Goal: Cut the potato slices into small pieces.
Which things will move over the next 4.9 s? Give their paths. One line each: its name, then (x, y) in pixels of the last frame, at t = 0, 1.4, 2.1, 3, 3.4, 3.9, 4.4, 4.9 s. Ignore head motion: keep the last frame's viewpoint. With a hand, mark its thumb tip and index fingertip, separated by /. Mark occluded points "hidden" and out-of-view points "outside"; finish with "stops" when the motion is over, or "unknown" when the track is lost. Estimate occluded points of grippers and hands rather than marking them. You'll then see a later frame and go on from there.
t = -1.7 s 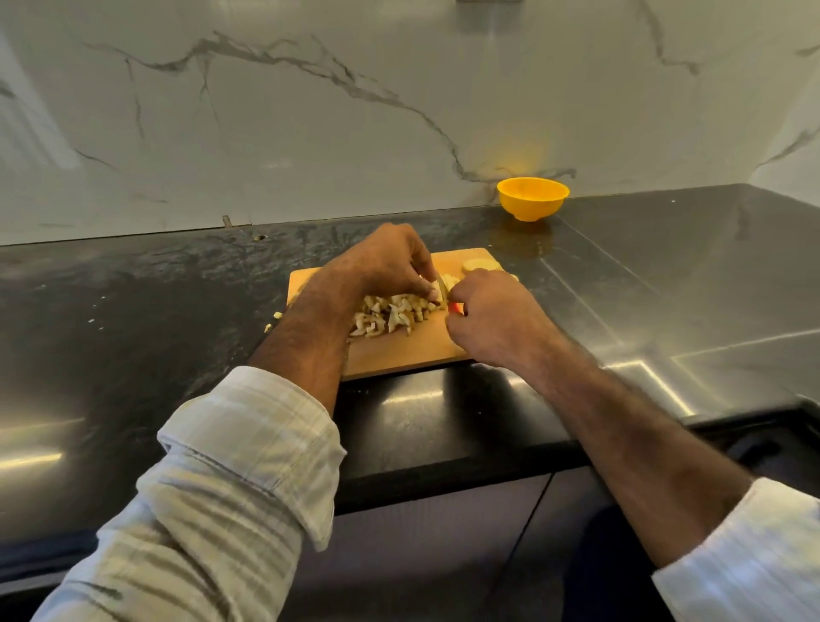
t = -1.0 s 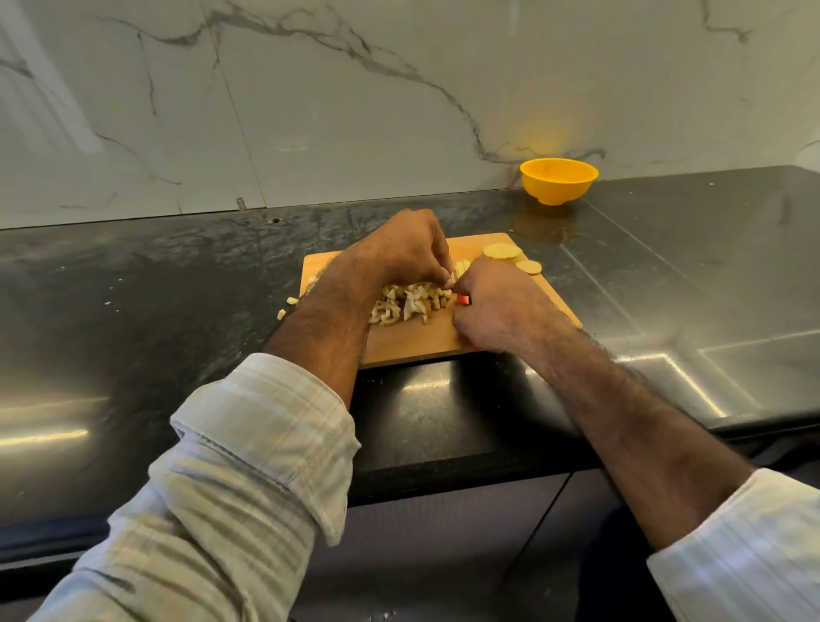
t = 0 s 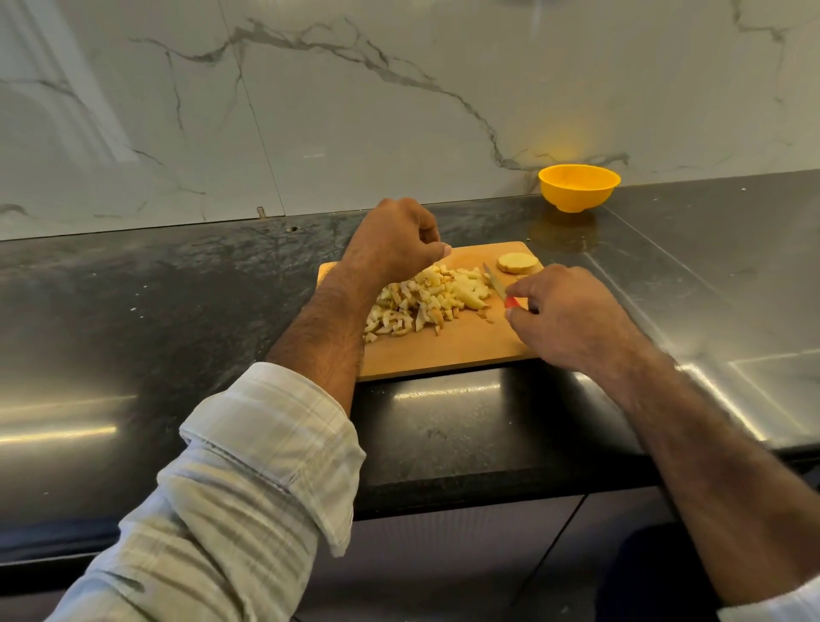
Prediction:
small knife with red handle: (507, 300) (499, 292) (506, 288) (563, 256) (565, 259) (525, 284) (530, 296) (536, 308)
large thick potato slice: (518, 262) (518, 262) (518, 262) (522, 255) (517, 260) (471, 216) (469, 208) (498, 280)
left hand: (447, 246)/(433, 250) (449, 247)/(434, 250) (434, 254)/(435, 256) (522, 274)/(519, 249) (514, 250)/(511, 254) (453, 206)/(452, 212) (451, 192)/(455, 197) (493, 261)/(504, 257)
right hand: (506, 302)/(505, 281) (501, 294)/(497, 276) (505, 281)/(500, 271) (570, 274)/(574, 255) (561, 277)/(574, 254) (539, 283)/(534, 278) (495, 306)/(496, 299) (529, 323)/(537, 295)

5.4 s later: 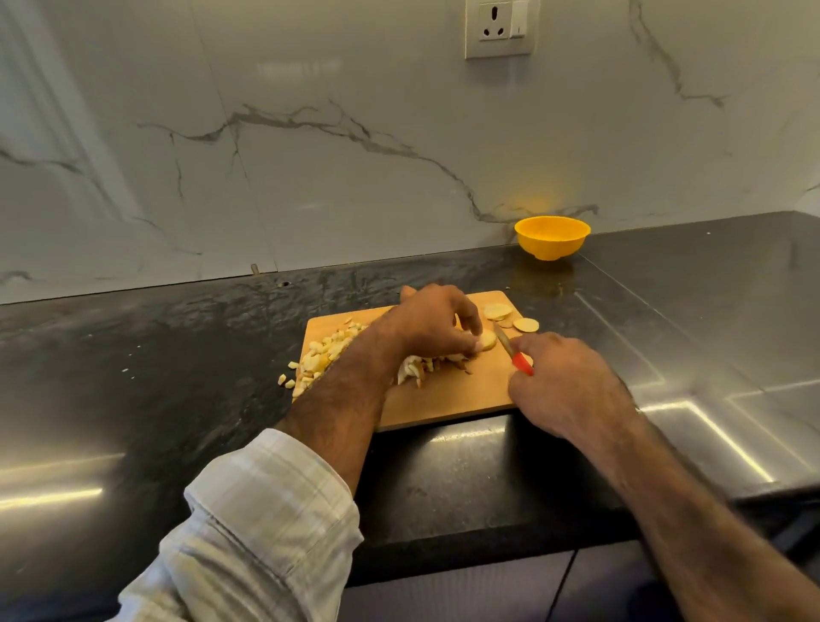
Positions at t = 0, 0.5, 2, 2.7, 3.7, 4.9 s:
small knife with red handle: (518, 359) (497, 352) (492, 372) (476, 360) (487, 359) (533, 353)
left hand: (482, 338)/(478, 332) (484, 341)/(486, 333) (474, 345)/(477, 339) (470, 349)/(471, 344) (460, 342)/(462, 338) (478, 340)/(477, 320)
right hand: (514, 373)/(509, 332) (485, 390)/(491, 366) (487, 385)/(485, 364) (469, 391)/(476, 368) (481, 373)/(479, 350) (532, 363)/(518, 334)

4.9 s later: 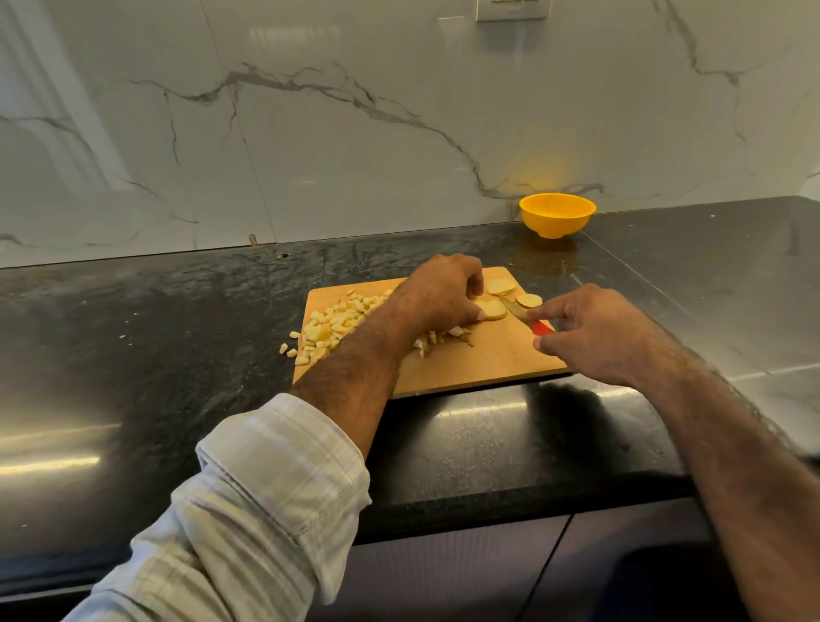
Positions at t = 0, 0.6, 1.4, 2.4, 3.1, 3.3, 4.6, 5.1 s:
small knife with red handle: (537, 326) (531, 337) (500, 339) (496, 345) (484, 328) (493, 348) (476, 330) (473, 333)
large thick potato slice: (491, 309) (486, 311) (486, 316) (486, 317) (475, 312) (481, 319) (469, 315) (466, 310)
left hand: (482, 313)/(481, 293) (487, 317)/(484, 294) (484, 315)/(481, 307) (477, 314)/(477, 308) (469, 312)/(471, 309) (470, 314)/(472, 310) (464, 314)/(467, 310) (455, 303)/(460, 303)
right hand: (536, 336)/(523, 307) (530, 346)/(522, 314) (492, 353)/(494, 335) (489, 356)/(487, 337) (475, 340)/(480, 320) (485, 360)/(488, 338) (469, 343)/(476, 327) (467, 347)/(474, 328)

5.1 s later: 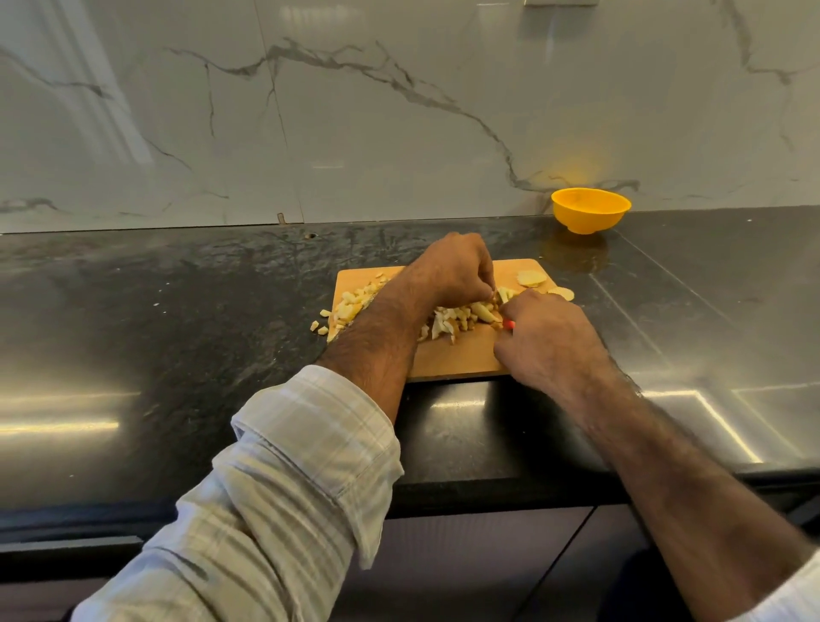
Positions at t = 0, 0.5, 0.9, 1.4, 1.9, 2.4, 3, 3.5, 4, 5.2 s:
small knife with red handle: (506, 322) (533, 307) (521, 317) (546, 316) (536, 290) (570, 302) (569, 295) (596, 292) (594, 293) (554, 316)
round potato slice: (532, 277) (532, 277) (532, 277) (532, 277) (532, 277) (532, 277) (532, 277) (532, 277) (527, 272) (535, 312)
left hand: (487, 291)/(492, 291) (486, 287)/(491, 290) (479, 258)/(490, 261) (465, 258)/(500, 260) (478, 276)/(533, 275) (460, 268)/(483, 272) (469, 257)/(492, 252) (536, 273)/(540, 253) (529, 281)/(534, 266) (530, 311)/(531, 307)
right hand: (501, 335)/(506, 317) (533, 314)/(524, 295) (517, 319)/(514, 298) (545, 322)/(537, 302) (541, 298)/(548, 297) (579, 310)/(585, 313) (575, 292)/(578, 288) (599, 295)/(605, 286) (599, 293)/(609, 278) (548, 351)/(550, 336)

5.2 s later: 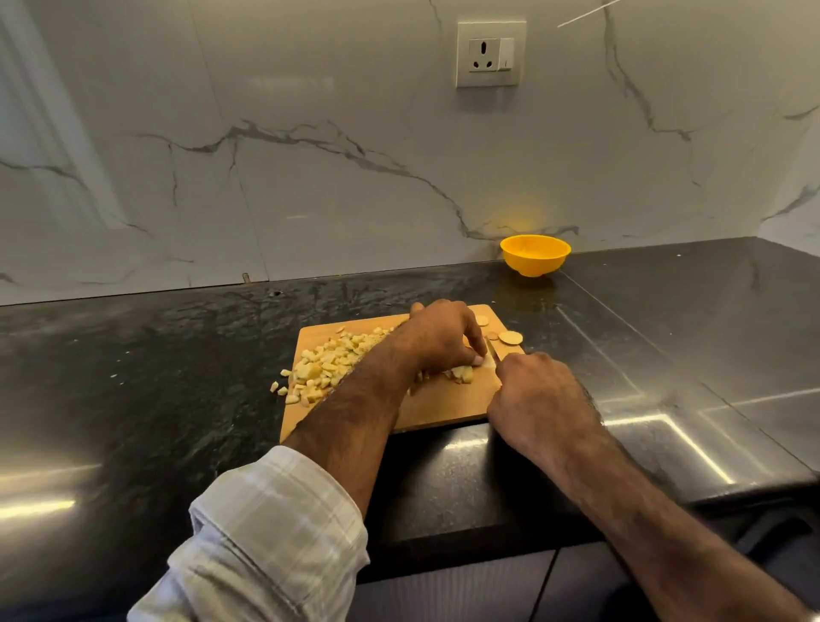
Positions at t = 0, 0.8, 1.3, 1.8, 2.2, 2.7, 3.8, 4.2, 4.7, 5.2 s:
small knife with red handle: (497, 363) (500, 386) (502, 392) (510, 378) (514, 375) (513, 378) (512, 375) (505, 383) (534, 370) (515, 377)
thin potato sliver: (492, 335) (492, 335) (492, 335) (492, 335) (492, 335) (492, 335) (492, 335) (492, 335) (492, 335) (483, 357)
left hand: (481, 357)/(482, 353) (470, 350)/(467, 348) (469, 353)/(471, 348) (477, 358)/(485, 347) (481, 356)/(484, 346) (472, 356)/(480, 350) (458, 333)/(457, 327) (464, 319)/(454, 319) (490, 334)/(492, 331) (482, 348)/(477, 345)
right hand: (494, 397)/(497, 382) (492, 401)/(497, 389) (499, 406)/(494, 386) (504, 391)/(501, 369) (511, 384)/(508, 368) (508, 391)/(503, 370) (504, 386)/(502, 359) (501, 389)/(496, 362) (529, 373)/(525, 352) (507, 387)/(505, 362)

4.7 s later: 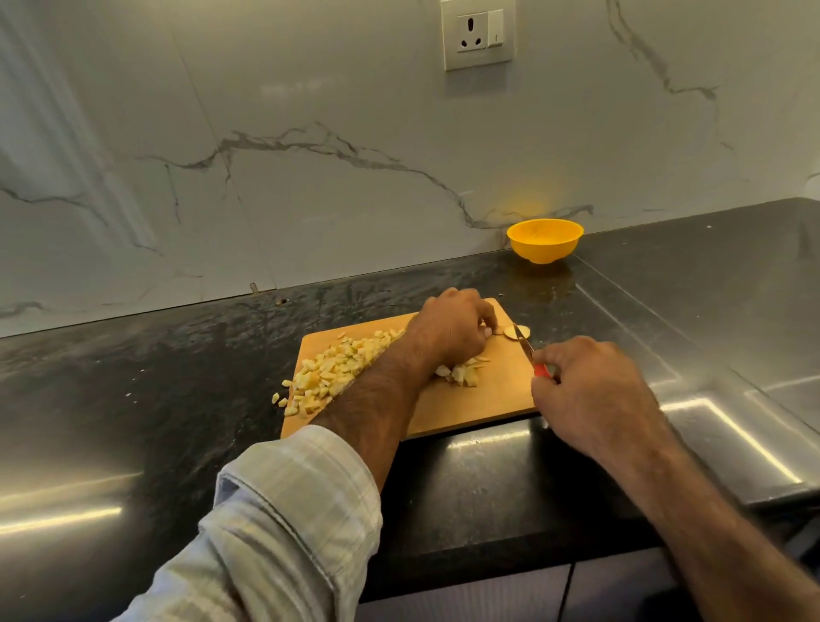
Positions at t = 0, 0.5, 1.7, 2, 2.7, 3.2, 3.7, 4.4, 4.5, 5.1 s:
small knife with red handle: (538, 368) (518, 377) (502, 392) (536, 367) (499, 379) (524, 384) (513, 371) (523, 384) stops
thin potato sliver: (496, 331) (487, 356) (485, 363) (485, 362) (483, 359) (482, 354) hidden hidden hidden hidden
small round potato slice: (484, 317) (484, 317) (484, 317) (484, 317) (484, 317) (484, 317) (484, 317) (484, 315) (485, 314) (490, 344)
left hand: (494, 330)/(497, 327) (485, 347)/(481, 343) (480, 348)/(479, 348) (505, 341)/(481, 344) (481, 346)/(479, 350) (464, 325)/(465, 331) (462, 307)/(467, 304) (489, 321)/(485, 314) (487, 322)/(489, 306) (480, 339)/(490, 333)
right hand: (531, 372)/(528, 349) (508, 388)/(508, 361) (504, 403)/(496, 396) (536, 377)/(523, 352) (494, 390)/(490, 374) (523, 394)/(513, 367) (505, 372)/(505, 347) (516, 383)/(512, 364) (518, 384)/(515, 367) (518, 393)/(516, 367)

